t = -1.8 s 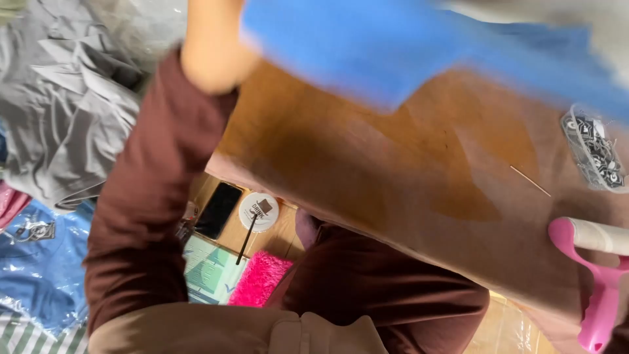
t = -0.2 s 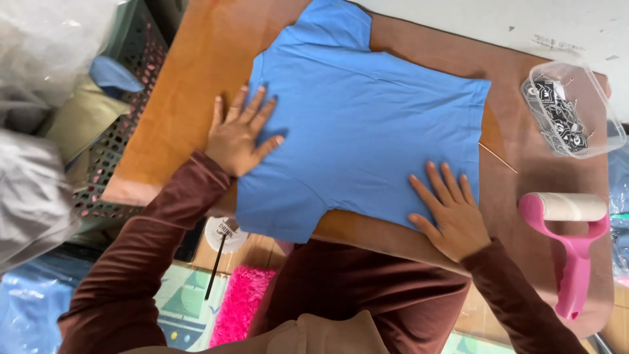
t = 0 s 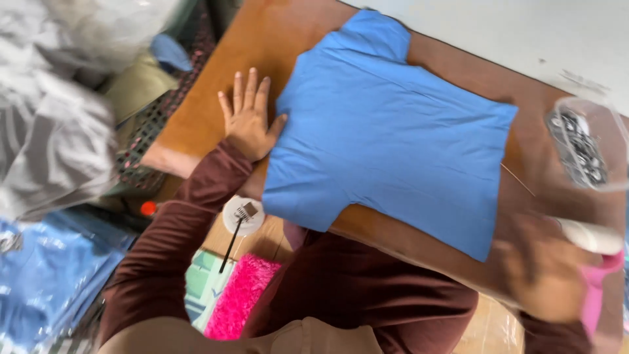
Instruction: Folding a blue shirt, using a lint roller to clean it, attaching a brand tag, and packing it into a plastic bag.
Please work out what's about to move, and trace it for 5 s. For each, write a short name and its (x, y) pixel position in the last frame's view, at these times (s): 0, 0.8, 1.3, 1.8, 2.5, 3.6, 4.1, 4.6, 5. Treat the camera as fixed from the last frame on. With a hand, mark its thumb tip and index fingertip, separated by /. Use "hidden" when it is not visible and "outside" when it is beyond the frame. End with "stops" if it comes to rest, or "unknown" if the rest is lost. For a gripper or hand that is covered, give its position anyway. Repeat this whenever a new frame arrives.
blue T-shirt: (383, 138) (383, 138) (383, 138) (383, 138) (383, 138) (383, 138) (388, 143) (396, 131) (400, 121)
pink lint roller: (598, 264) (333, 167) (380, 86) (341, 63) (328, 168) (578, 250) (582, 255) stops
left hand: (286, 115)/(266, 79) (221, 93)/(202, 61) (271, 123)/(280, 86) (275, 119)/(284, 99) (272, 114)/(286, 105) (280, 137)/(269, 126) (276, 197)/(268, 197) (295, 130)/(287, 137) (310, 79)/(300, 67)
right hand: (510, 247)/(517, 217) (365, 191)/(380, 170) (406, 112)/(421, 98) (375, 91)/(384, 73) (354, 191)/(357, 168) (577, 271)/(603, 268) (470, 254)/(469, 246) (464, 244)/(469, 244) (496, 179)/(503, 161)

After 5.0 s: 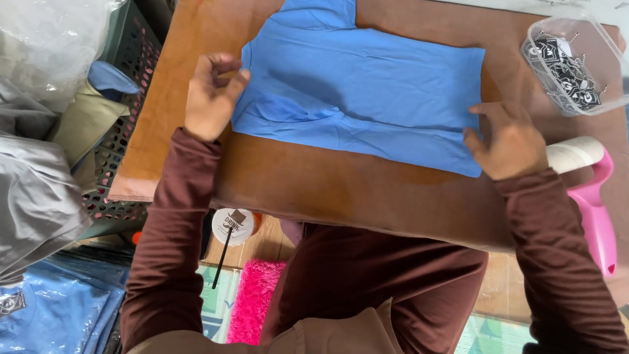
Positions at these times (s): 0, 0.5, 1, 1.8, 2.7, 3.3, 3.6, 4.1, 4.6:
blue T-shirt: (359, 93) (355, 95) (352, 99) (357, 98) (347, 139) (349, 136) (349, 136) (362, 136) (341, 151)
pink lint roller: (587, 189) (587, 189) (587, 189) (587, 189) (587, 189) (554, 171) (542, 165) (582, 186) (582, 186)
left hand: (245, 73)/(233, 62) (239, 133)/(244, 128) (236, 139)/(238, 132) (289, 141)/(275, 104) (311, 183)/(312, 142) (240, 114)/(221, 75) (286, 52)/(272, 26) (303, 24)/(301, 19) (256, 119)/(254, 113)
right hand: (471, 131)/(474, 110) (459, 169)/(452, 161) (457, 151)/(456, 131) (448, 180)/(446, 162) (411, 215)/(405, 177) unknown

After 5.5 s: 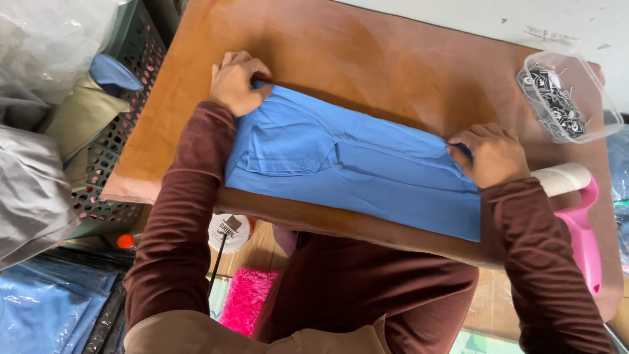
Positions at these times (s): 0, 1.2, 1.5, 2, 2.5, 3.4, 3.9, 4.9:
pink lint roller: (575, 208) (566, 202) (551, 196) (326, 133) (405, 114) (556, 182) stops
left hand: (266, 89)/(270, 80) (247, 133)/(235, 95) (223, 118)/(205, 83) (205, 119)/(181, 76) (306, 145)/(304, 99) (449, 218)/(454, 220) (465, 215)/(477, 220) (288, 177)/(280, 183)
right hand: (452, 147)/(455, 143) (577, 209)/(584, 233) (551, 209)/(574, 202) (341, 148)/(348, 123) (414, 140)/(423, 115) (509, 159)/(515, 145) (467, 140)/(467, 136) (338, 102)/(338, 95)

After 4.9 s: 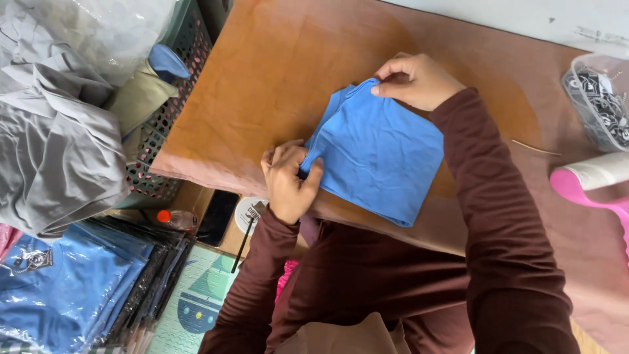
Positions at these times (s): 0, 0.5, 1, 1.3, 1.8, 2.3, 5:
blue T-shirt: (375, 152) (372, 152) (388, 152) (450, 169) (452, 174) (452, 174) (477, 149)
pink lint roller: (599, 195) (599, 195) (599, 195) (599, 195) (599, 195) (616, 202) hidden
left hand: (320, 160)/(312, 166) (347, 180)/(339, 145) (330, 164)/(327, 143) (373, 138)/(386, 124) (433, 277)/(443, 234) (435, 243)/(439, 241) (469, 84)/(476, 87)
right hand: (373, 92)/(374, 86) (363, 138)/(356, 109) (430, 140)/(435, 113) (508, 165)/(524, 142) (514, 211)/(519, 182) (621, 235)/outside unknown

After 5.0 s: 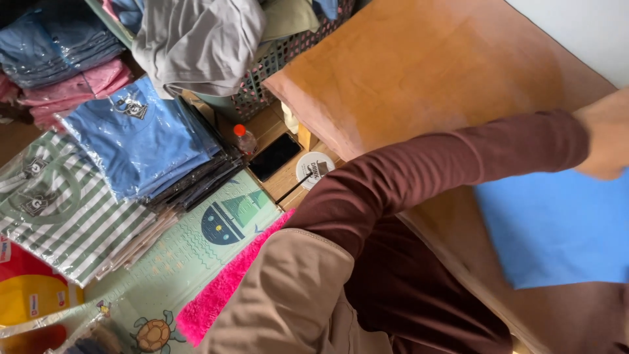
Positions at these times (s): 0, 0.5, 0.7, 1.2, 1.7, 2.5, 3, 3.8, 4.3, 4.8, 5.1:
blue T-shirt: (560, 221) (511, 167) (507, 168) (507, 168) (507, 168) (507, 168) (505, 167) (491, 201) stops
pink lint roller: hidden (614, 284) (589, 260) (532, 207) (574, 177) outside outside outside stops
left hand: (599, 154)/(606, 160) (476, 123)/(496, 116) (462, 224)/(475, 200) (468, 258)/(482, 244) (465, 246)/(481, 238) (504, 253)/(516, 230) (511, 235)/(518, 235) (520, 251)/(554, 222) (518, 251)/(548, 220) (495, 169)/(505, 144) (497, 152)/(501, 141)

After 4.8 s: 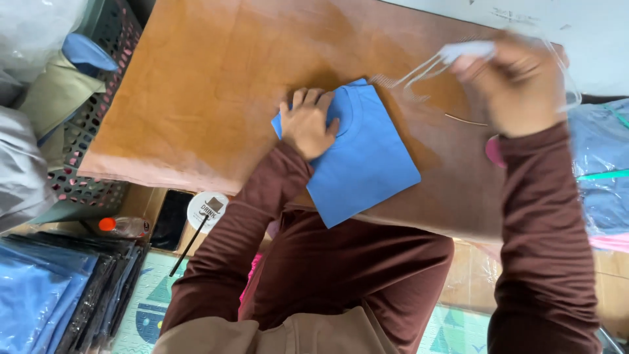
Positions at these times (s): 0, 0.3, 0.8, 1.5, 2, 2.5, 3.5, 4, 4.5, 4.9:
white tag with ball chain: (468, 51) hidden hidden hidden (349, 145) stops
black logo tag with ball chain: hidden (374, 154) (374, 154) (440, 95) (496, 45) (507, 56) hidden hidden hidden hidden
left hand: (336, 121)/(331, 96) (332, 105)/(330, 94) (324, 95)/(323, 91) (323, 100)/(323, 91) (325, 96)/(323, 92) (320, 106)/(319, 95) (324, 97)/(327, 93) (329, 111)/(329, 93) (323, 110)/(326, 92) (320, 95)/(325, 85)
right hand: (454, 62)/(452, 58) (403, 132)/(396, 113) (355, 147)/(359, 138) (356, 160)/(355, 159) (503, 49)/(506, 59) (491, 54)/(506, 52) (333, 114)/(330, 108) (342, 101)/(340, 98) (345, 99)/(339, 92) (335, 102)/(332, 91)

